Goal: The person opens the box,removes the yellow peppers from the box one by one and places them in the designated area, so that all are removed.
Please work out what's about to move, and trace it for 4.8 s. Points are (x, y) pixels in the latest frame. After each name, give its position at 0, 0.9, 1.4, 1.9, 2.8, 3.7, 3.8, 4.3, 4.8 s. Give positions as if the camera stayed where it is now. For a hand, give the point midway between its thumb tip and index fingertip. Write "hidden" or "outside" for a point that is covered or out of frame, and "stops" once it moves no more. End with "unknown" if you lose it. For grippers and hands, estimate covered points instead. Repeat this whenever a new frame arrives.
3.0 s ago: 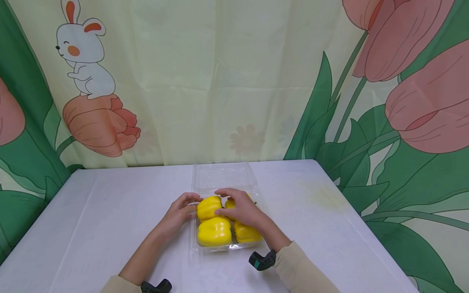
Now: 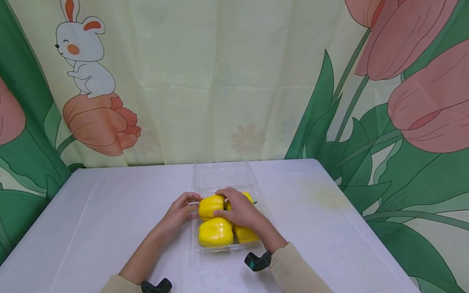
right hand: (216, 205) (216, 199) (219, 197) (218, 198) (217, 203) (216, 204) (216, 203) (217, 199) (221, 196)

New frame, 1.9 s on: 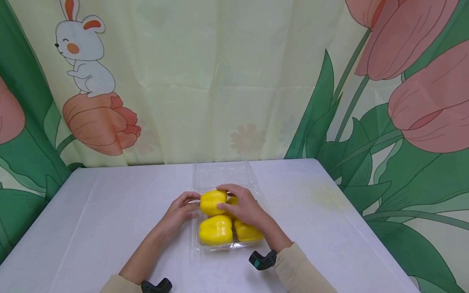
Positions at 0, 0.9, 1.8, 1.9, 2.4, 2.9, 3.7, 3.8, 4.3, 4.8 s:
yellow bell pepper: (213, 203) (212, 205) (211, 205) (211, 205) (212, 202) (215, 199) (225, 195) (227, 194) (236, 189) (245, 186)
right hand: (218, 198) (217, 203) (216, 204) (215, 203) (217, 199) (221, 196) (231, 192) (233, 191) (242, 185) (251, 183)

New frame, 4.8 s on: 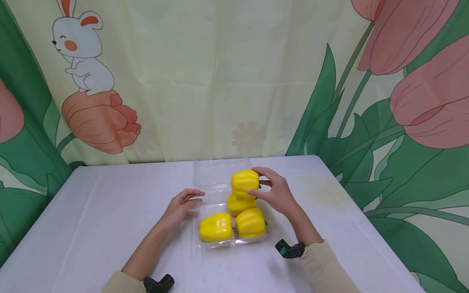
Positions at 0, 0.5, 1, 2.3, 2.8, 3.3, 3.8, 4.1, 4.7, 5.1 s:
yellow bell pepper: (245, 183) (253, 183) (257, 182) (267, 181) (271, 180) (274, 180) (276, 183) (277, 185) (276, 189) (276, 192)
right hand: (252, 180) (259, 179) (264, 178) (274, 177) (278, 176) (282, 177) (284, 179) (285, 181) unknown

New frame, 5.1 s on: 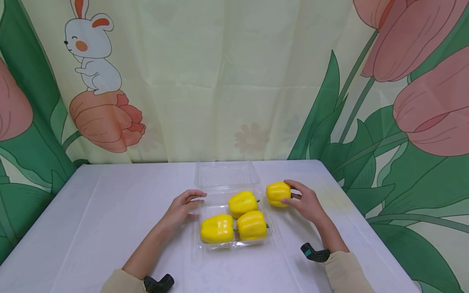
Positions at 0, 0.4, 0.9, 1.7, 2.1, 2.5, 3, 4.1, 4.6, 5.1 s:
right hand: (286, 191) (283, 193) (281, 193) (282, 190) (282, 189) (281, 188) (275, 189) (262, 194) (255, 199) (246, 207)

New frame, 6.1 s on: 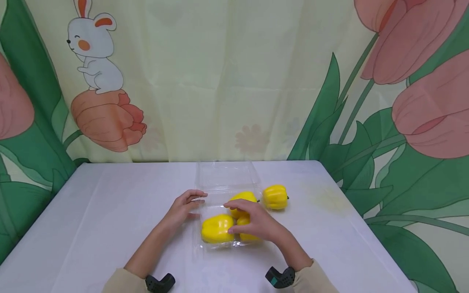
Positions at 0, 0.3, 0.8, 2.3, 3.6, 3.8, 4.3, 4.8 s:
large yellow bell pepper: (218, 229) (218, 229) (218, 229) (220, 220) (225, 215) (227, 213) (230, 211) (233, 210)
right hand: (228, 219) (224, 223) (223, 227) (227, 219) (233, 212) (235, 211) (238, 209) (240, 209)

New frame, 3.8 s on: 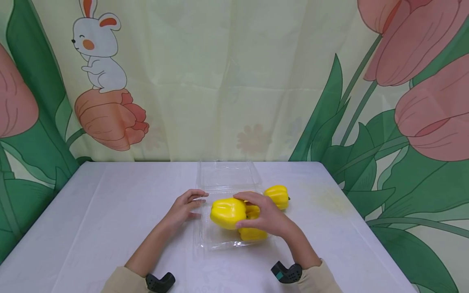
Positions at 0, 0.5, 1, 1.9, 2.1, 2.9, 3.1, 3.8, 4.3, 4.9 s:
large yellow bell pepper: (228, 213) (231, 212) (234, 210) (238, 209) (239, 209) (242, 208) (243, 208) (246, 207) (248, 207) (252, 207)
right hand: (236, 211) (239, 209) (242, 209) (246, 207) (246, 207) (249, 206) (250, 206) (254, 206) (257, 206) (260, 205)

